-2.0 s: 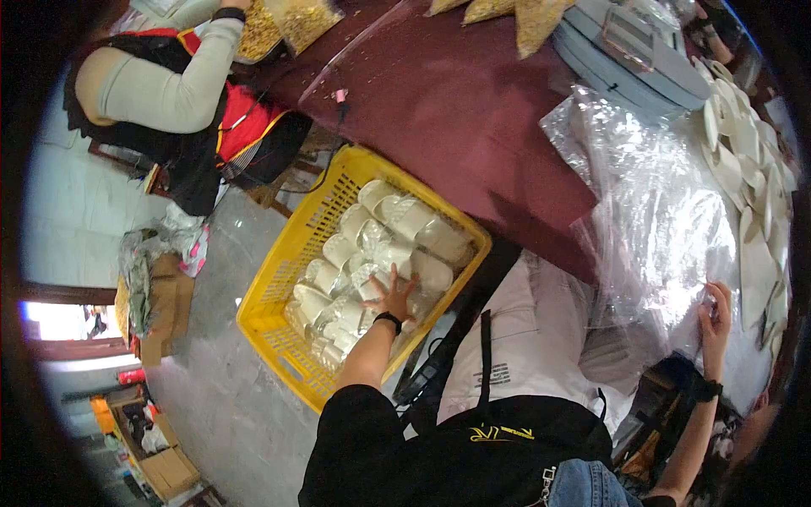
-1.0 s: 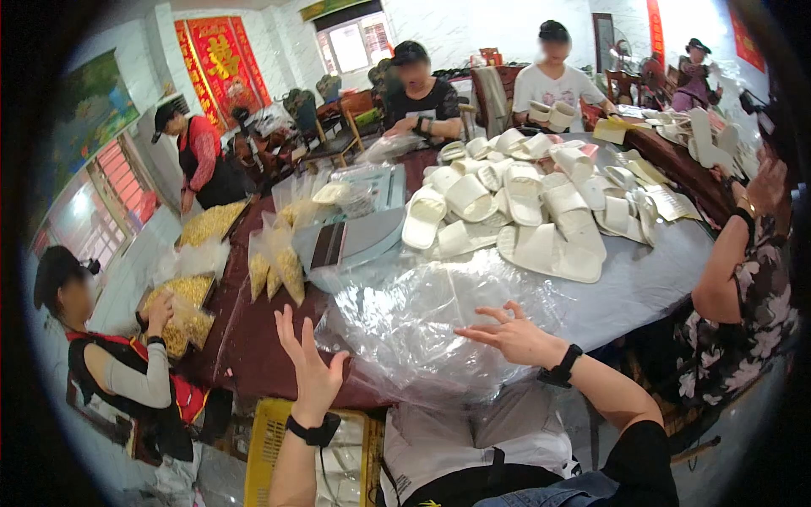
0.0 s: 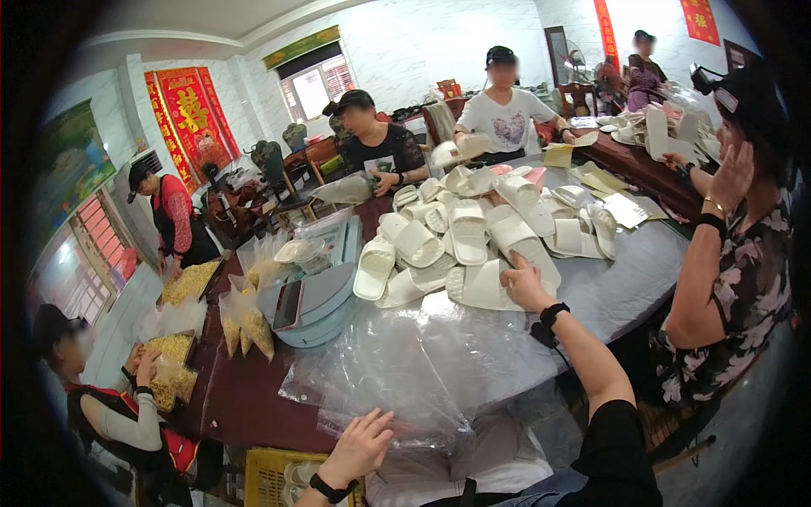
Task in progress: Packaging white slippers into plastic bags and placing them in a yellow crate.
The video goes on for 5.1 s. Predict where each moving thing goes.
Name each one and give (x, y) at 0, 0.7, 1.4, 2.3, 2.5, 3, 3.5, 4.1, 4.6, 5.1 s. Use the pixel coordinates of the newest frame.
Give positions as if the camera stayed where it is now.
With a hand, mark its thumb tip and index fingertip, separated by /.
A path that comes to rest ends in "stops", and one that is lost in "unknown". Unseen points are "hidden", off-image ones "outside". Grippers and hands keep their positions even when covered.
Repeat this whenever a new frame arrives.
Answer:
pair of white slippers: (506, 273) (532, 280) (536, 303) (510, 349) (509, 353) (508, 351) (489, 354) (535, 351) (502, 423) (473, 383)
clear plastic bag: (403, 370) (403, 370) (385, 376) (424, 394) (410, 392) (408, 379) (414, 383) (425, 368) (426, 360) (436, 346)
left hand: (386, 444)/(388, 433) (328, 421)/(330, 408) (369, 469)/(376, 455) (483, 480)/(504, 462) (432, 478)/(442, 465) (401, 452)/(422, 428) (413, 461)/(417, 448) (423, 432)/(403, 403) (437, 419)/(433, 381) (461, 436)/(473, 397)
right hand: (510, 286)/(506, 286) (543, 281)/(536, 278) (563, 317)/(556, 306) (530, 361)/(526, 357) (526, 363)/(520, 355) (528, 361)/(515, 347) (517, 373)/(505, 365) (561, 364)/(556, 351) (547, 433)/(527, 430) (502, 405)/(491, 395)

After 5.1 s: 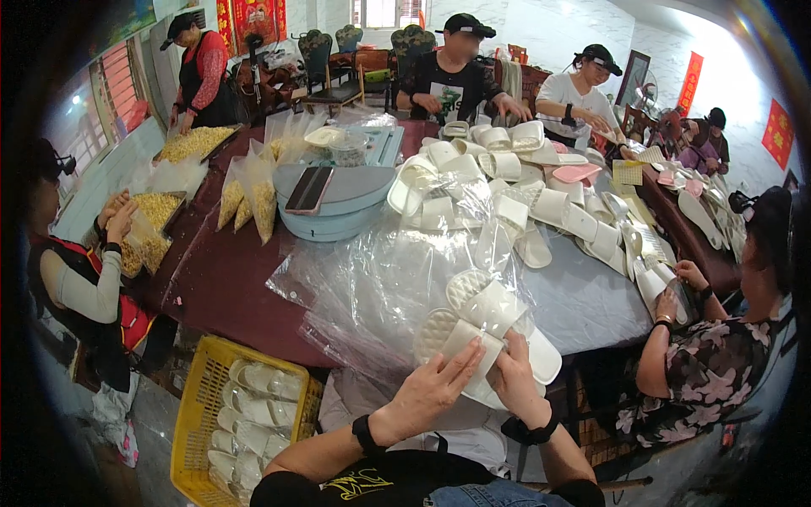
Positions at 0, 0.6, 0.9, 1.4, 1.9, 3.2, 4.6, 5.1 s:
pair of white slippers: (485, 336) (477, 314) (451, 321) (432, 309) (417, 298) (416, 293) (420, 299) (430, 291)
clear plastic bag: (456, 285) (447, 281) (437, 292) (429, 306) (417, 309) (418, 306) (422, 303) (431, 293)
left hand: (450, 386)/(480, 350) (441, 385)/(473, 346) (433, 386)/(463, 336) (461, 416)/(509, 382) (448, 430)/(491, 400) (369, 379)/(387, 369) (428, 395)/(437, 371) (421, 353)/(413, 311)
right hand: (493, 368)/(488, 354) (481, 341)/(475, 322) (470, 355)/(460, 337) (456, 330)/(448, 317) (424, 317)/(421, 302) (502, 370)/(479, 346) (487, 333)/(493, 321) (474, 347)/(463, 337)

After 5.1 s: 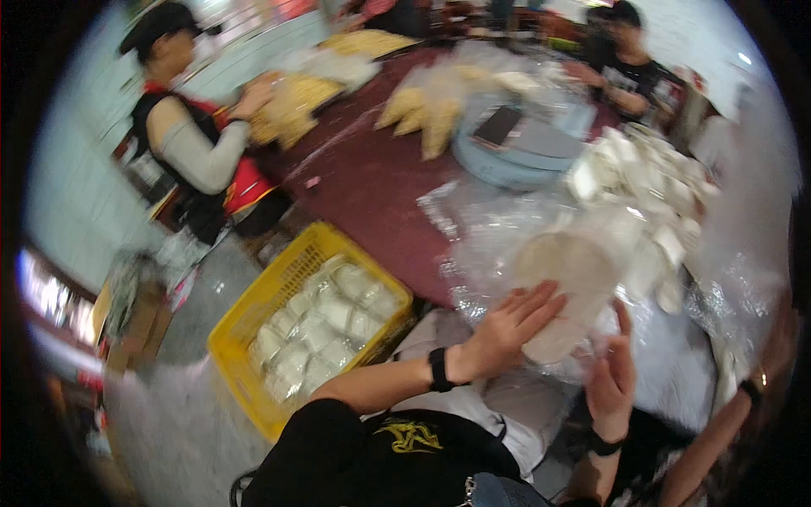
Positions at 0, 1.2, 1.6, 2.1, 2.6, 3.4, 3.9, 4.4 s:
pair of white slippers: (577, 279) (309, 374) hidden hidden hidden hidden hidden hidden
clear plastic bag: (577, 281) (309, 374) hidden hidden hidden hidden hidden hidden
stack of clear plastic bags: (754, 215) (754, 215) (754, 215) (632, 315) (639, 320) (653, 326) (643, 357) (628, 358)
left hand: (541, 335)/(561, 293) (300, 413)/(297, 409) (370, 273)/(378, 269) (540, 280)/(535, 202) (553, 311)/(552, 246) (570, 328)/(556, 245) (559, 334)/(549, 254) (572, 381)/(580, 323)
right hand: (599, 355)/(592, 340) (473, 419)/(451, 401) (582, 456)/(583, 417) (562, 381)/(590, 326) (632, 368)/(672, 346) (577, 362)/(618, 338) (629, 392)/(666, 386) (605, 409)/(641, 388)

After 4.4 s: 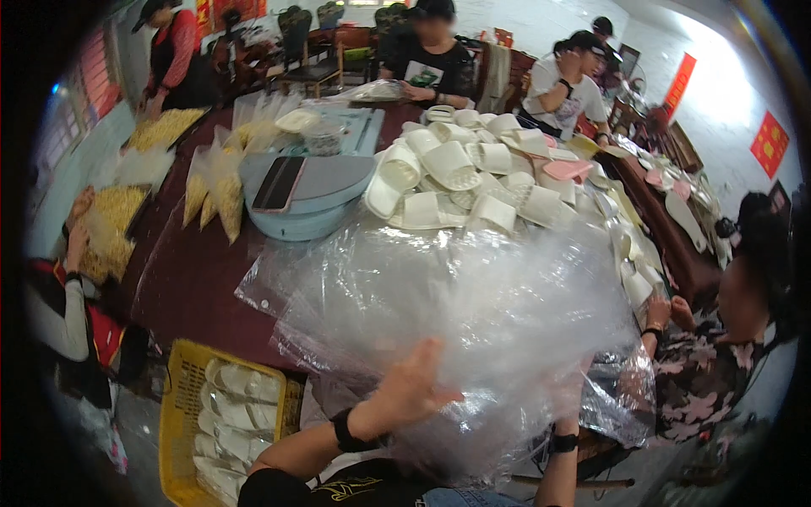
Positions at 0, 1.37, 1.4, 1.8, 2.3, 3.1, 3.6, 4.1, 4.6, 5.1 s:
stack of clear plastic bags: (507, 342) (419, 263) (418, 262) (406, 266) (400, 269) (402, 277) stops
left hand: (460, 391)/(436, 339) (359, 301)/(324, 268) (361, 302)/(327, 268) (348, 295)/(323, 261) (340, 298)/(283, 240) (374, 355)/(384, 294) (373, 366)/(379, 305) (360, 354)/(363, 292) (351, 353)/(362, 289) (353, 351)/(356, 290)
right hand: (521, 382)/(543, 350) (462, 266)/(482, 212) (466, 266)/(483, 214) (466, 318)/(450, 258) (457, 314)/(439, 270) (637, 259)/(623, 235) unknown

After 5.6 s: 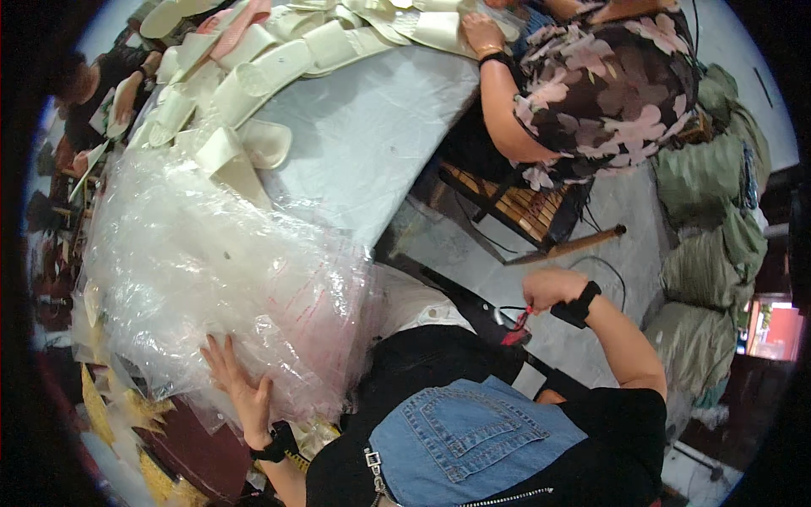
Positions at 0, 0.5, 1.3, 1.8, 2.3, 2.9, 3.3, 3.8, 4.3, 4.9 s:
stack of clear plastic bags: (228, 289) (228, 289) (246, 303) (246, 278) (235, 267) (236, 274) (236, 274) (234, 311) (232, 261) (248, 325)
white slipper: (229, 165) (229, 165) (229, 165) (229, 165) (207, 127) (249, 70) (234, 70) (234, 70) hidden hidden
left hand: (276, 368)/(226, 336) (292, 360)/(243, 323) (310, 362)/(268, 327) (295, 337)/(257, 306) (284, 337)/(250, 307) (286, 339)/(251, 311) (284, 337)/(248, 308) (285, 345)/(263, 321) (276, 326)/(247, 293) (292, 348)/(276, 324)
right hand: (539, 311)/(538, 303) (313, 388)/(287, 389) (224, 277)/(171, 252) (215, 251)/(169, 238) (228, 152)/(215, 152) (279, 85)/(267, 91) (226, 134)/(223, 132) (207, 339)/(165, 340) (186, 168)/(187, 168) (197, 313)/(172, 293)

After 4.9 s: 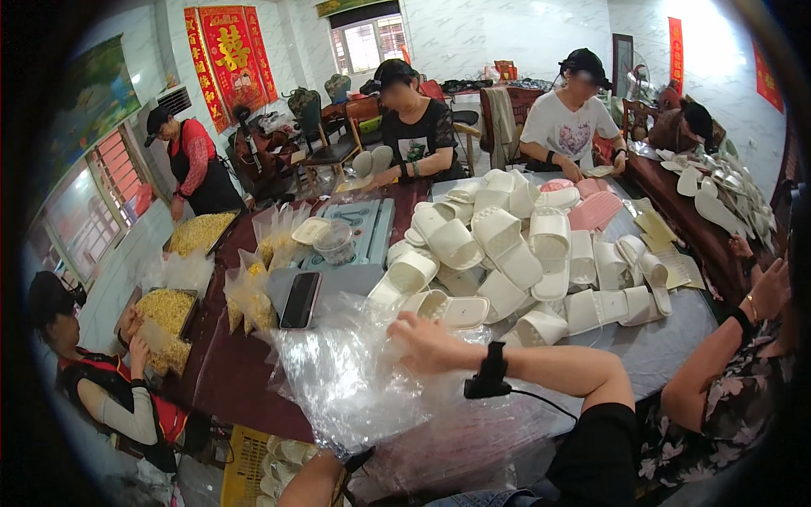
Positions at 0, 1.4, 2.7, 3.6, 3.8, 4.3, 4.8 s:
stack of clear plastic bags: (399, 393) (419, 358) (402, 376) (399, 414) (397, 415) (397, 363) (425, 357)
white slipper: (446, 309) (506, 225) (507, 204) stops
left hand: (398, 432)/(403, 409) (400, 418)/(409, 381) (392, 419)/(401, 384) (377, 436)/(388, 391) (389, 424)/(398, 377) (386, 417)/(388, 379) (417, 410)/(419, 366)
right hand: (393, 353)/(390, 322) (515, 209)/(507, 202) (385, 378)/(383, 322) (417, 411)/(378, 377) (414, 405)/(382, 360) (432, 269)/(435, 257) (412, 321)/(380, 282)

